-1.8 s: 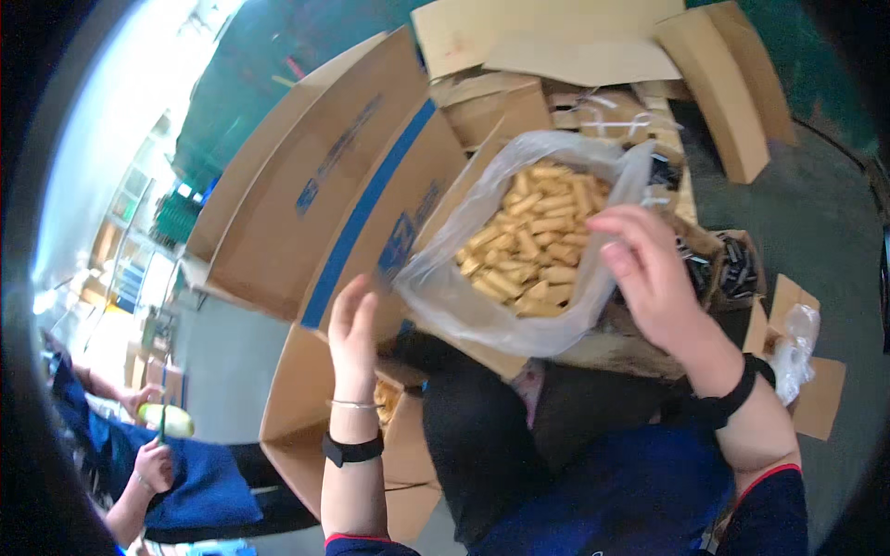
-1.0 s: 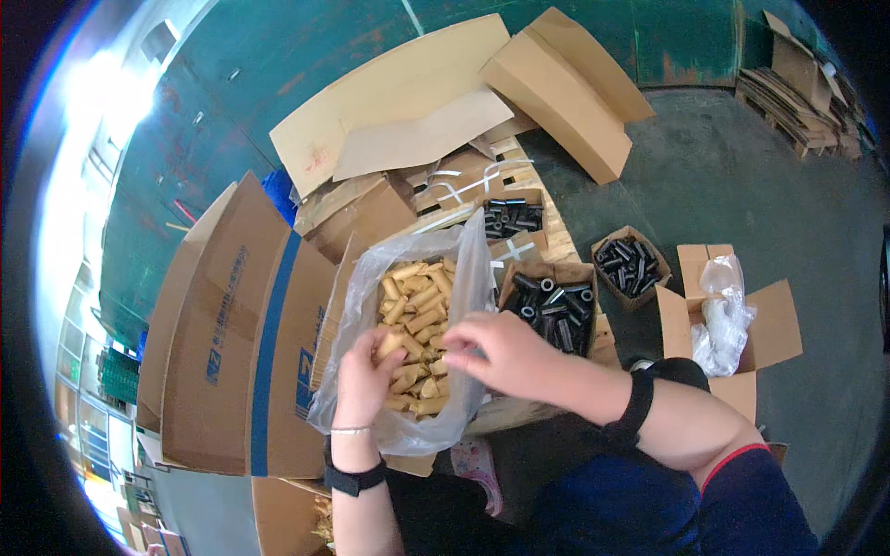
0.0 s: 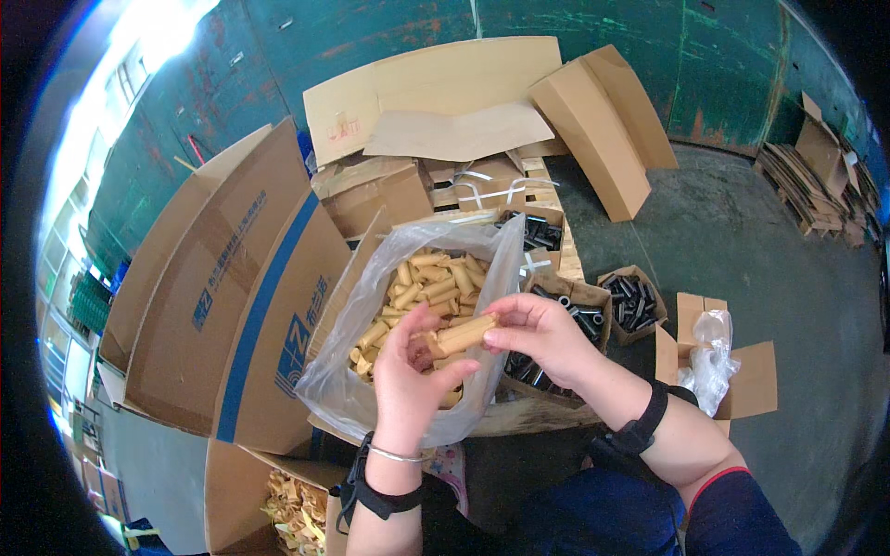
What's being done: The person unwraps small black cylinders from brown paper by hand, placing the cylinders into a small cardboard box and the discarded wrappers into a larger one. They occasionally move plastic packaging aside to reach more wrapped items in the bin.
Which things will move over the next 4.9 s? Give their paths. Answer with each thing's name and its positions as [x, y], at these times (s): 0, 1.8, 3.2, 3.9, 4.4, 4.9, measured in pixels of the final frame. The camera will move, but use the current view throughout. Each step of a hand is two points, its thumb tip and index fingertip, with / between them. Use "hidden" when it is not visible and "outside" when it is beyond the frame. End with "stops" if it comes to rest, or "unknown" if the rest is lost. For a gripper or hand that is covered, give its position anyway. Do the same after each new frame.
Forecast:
brown paper wrapper: [464, 335] [431, 375] [460, 363] [457, 358] [470, 350] [450, 362]
small black cylinder: hidden [414, 357] [447, 341] [450, 340] [457, 330] [462, 338]
left hand: [464, 345]/[438, 317] [386, 349]/[383, 348] [426, 359]/[439, 362] [428, 333]/[448, 358] [438, 339]/[440, 370] [432, 341]/[451, 348]
right hand: [489, 337]/[482, 320] [488, 328]/[475, 325] [460, 347]/[465, 385] [455, 377]/[476, 367] [466, 364]/[472, 351] [462, 354]/[474, 313]

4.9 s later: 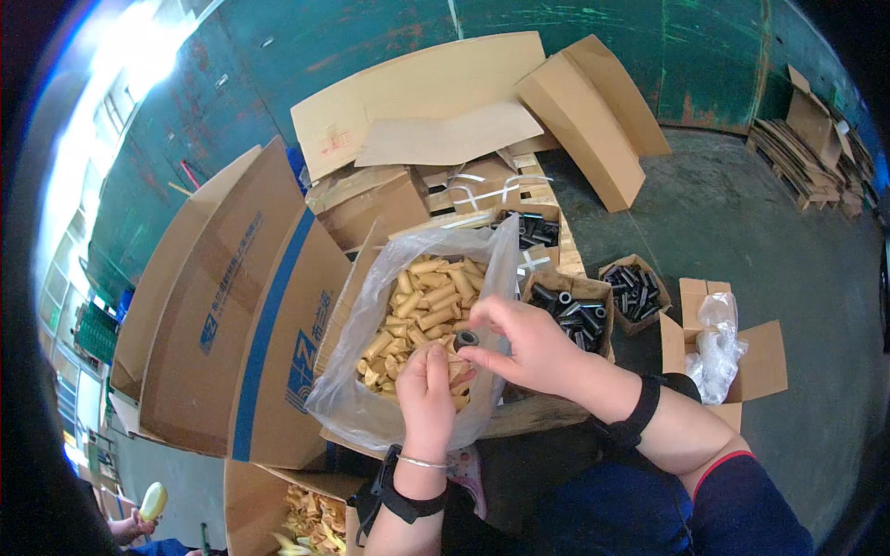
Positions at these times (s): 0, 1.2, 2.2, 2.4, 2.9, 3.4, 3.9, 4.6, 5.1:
brown paper wrapper: [456, 367] [460, 406] hidden hidden hidden hidden hidden hidden hidden
small black cylinder: [466, 342] [548, 290] hidden hidden hidden hidden hidden hidden hidden
brown paper wrapper: hidden hidden hidden hidden hidden [444, 362] [468, 346] [463, 369] [468, 378]
left hand: [436, 347]/[456, 353] [438, 340]/[443, 358] [301, 487]/[280, 477] [402, 392]/[407, 376] [441, 388]/[433, 378] [423, 347]/[418, 327] [438, 352]/[441, 353] [464, 379]/[456, 372] [460, 376]/[456, 374]
right hand: [467, 358]/[475, 317] [553, 292]/[560, 295] [494, 346]/[496, 316] [487, 371]/[487, 343] [476, 378]/[480, 359] [459, 382]/[467, 360] [483, 362]/[481, 335] [474, 371]/[479, 362] [472, 359]/[473, 363]

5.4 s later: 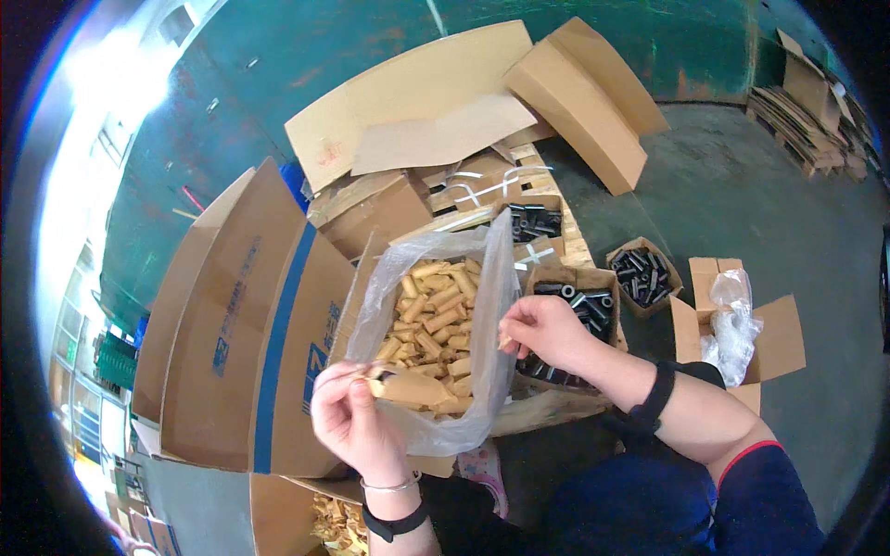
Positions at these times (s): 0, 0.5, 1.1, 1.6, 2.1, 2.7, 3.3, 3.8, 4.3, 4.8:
brown paper wrapper: [410, 388] [454, 377] [459, 366] [490, 365] [437, 363] [488, 335] [435, 342] [432, 360] [424, 360] [471, 348]
small black cylinder: hidden [440, 377] [448, 355] [455, 337] [458, 333] [524, 280] [515, 303] [511, 310] [534, 289] [498, 326]
left hand: [363, 379]/[365, 383] [415, 365]/[420, 361] [432, 369]/[442, 388] [454, 371]/[462, 379] [414, 370]/[437, 350] [454, 372]/[472, 377] [460, 367]/[467, 357] [486, 358]/[468, 361] [458, 375]/[446, 375] [486, 361]/[495, 350]
right hand: [503, 330]/[503, 334] [460, 406]/[466, 381] [470, 384]/[493, 362] [470, 339]/[482, 381] [459, 340]/[456, 373] [526, 247]/[510, 277] [513, 274]/[505, 300] [506, 275]/[502, 303] [534, 263]/[529, 285] [502, 303]/[491, 321]

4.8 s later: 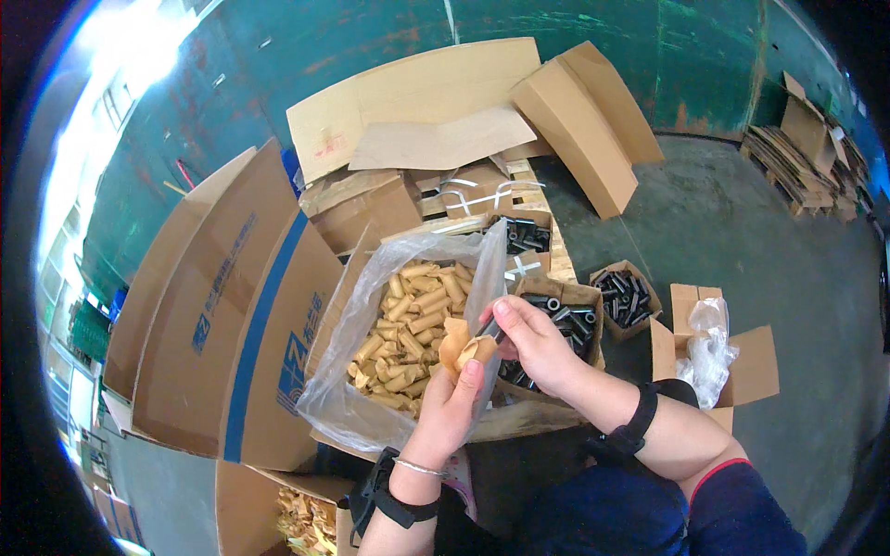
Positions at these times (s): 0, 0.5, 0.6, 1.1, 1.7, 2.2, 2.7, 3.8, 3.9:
brown paper wrapper: [462, 349] [459, 354] [434, 390] [280, 431] [296, 536] hidden hidden hidden hidden
small black cylinder: [491, 329] [492, 321] [527, 271] hidden hidden hidden hidden hidden hidden
left hand: [477, 362]/[484, 354] [468, 361]/[470, 356] [446, 378]/[444, 365] [281, 434]/[292, 455] [304, 536]/[316, 544] [283, 483]/[286, 480] [408, 378]/[403, 371] [444, 367]/[442, 359] [443, 367]/[440, 363]
right hand: [498, 307]/[484, 324] [509, 286]/[491, 307] [554, 247]/[534, 267] [526, 280]/[533, 291] [287, 506]/[290, 497] [435, 373]/[421, 365] [498, 339]/[495, 336] [472, 401]/[461, 386] [473, 402]/[459, 385]

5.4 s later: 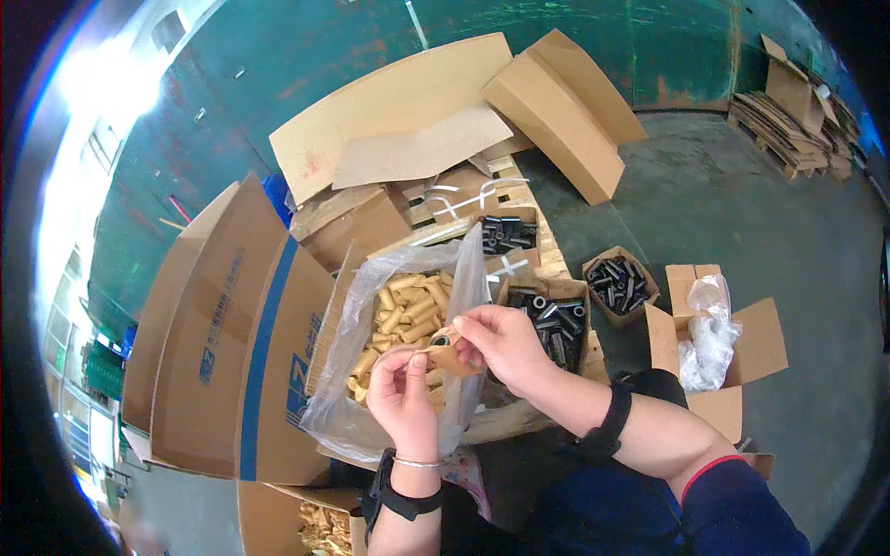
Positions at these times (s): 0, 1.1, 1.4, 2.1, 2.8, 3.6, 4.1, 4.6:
brown paper wrapper: [451, 357] [417, 380] [433, 388] [456, 348] [334, 404] hidden hidden hidden
small black cylinder: hidden [395, 360] [426, 359] [473, 324] [516, 278] hidden hidden hidden
left hand: [423, 358]/[417, 354] [376, 354]/[419, 370] [394, 351]/[439, 380] [433, 356]/[451, 378] [296, 415]/[313, 423] [310, 531]/[296, 529] [377, 388]/[372, 383] [431, 390]/[418, 373]
right hand: [459, 322]/[452, 332] [456, 353]/[457, 347] [453, 360]/[447, 339] [473, 336]/[478, 330] [529, 264]/[533, 263] [502, 307]/[502, 287] [505, 309]/[505, 292] [496, 318]/[495, 304]

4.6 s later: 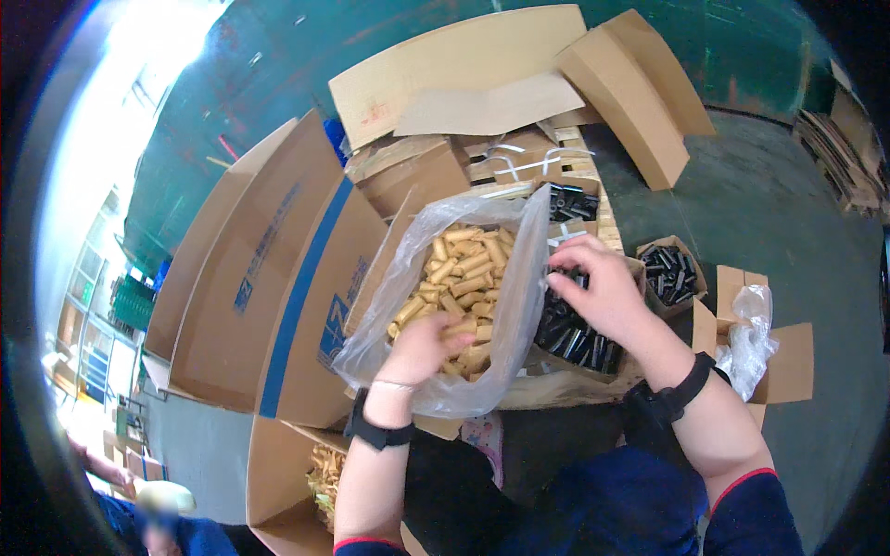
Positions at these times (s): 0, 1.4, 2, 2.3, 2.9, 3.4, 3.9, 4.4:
paper-wrapped black cylinder: [460, 328] [502, 335] [514, 327] [498, 323] [490, 338] [488, 329] [518, 326] [505, 347]
left hand: [475, 348]/[463, 329] [502, 329]/[500, 326] [451, 309]/[442, 306] [476, 307]/[509, 338] [482, 307]/[510, 335] [467, 306]/[498, 314] [496, 296]/[509, 312] [482, 301]/[488, 318]
right hand: [556, 282]/[557, 267] [513, 324]/[518, 320] [526, 301]/[522, 314] [519, 311]/[517, 311] [512, 338]/[520, 330] [508, 308]/[513, 310] [522, 334]/[529, 322] [518, 339]/[528, 331]

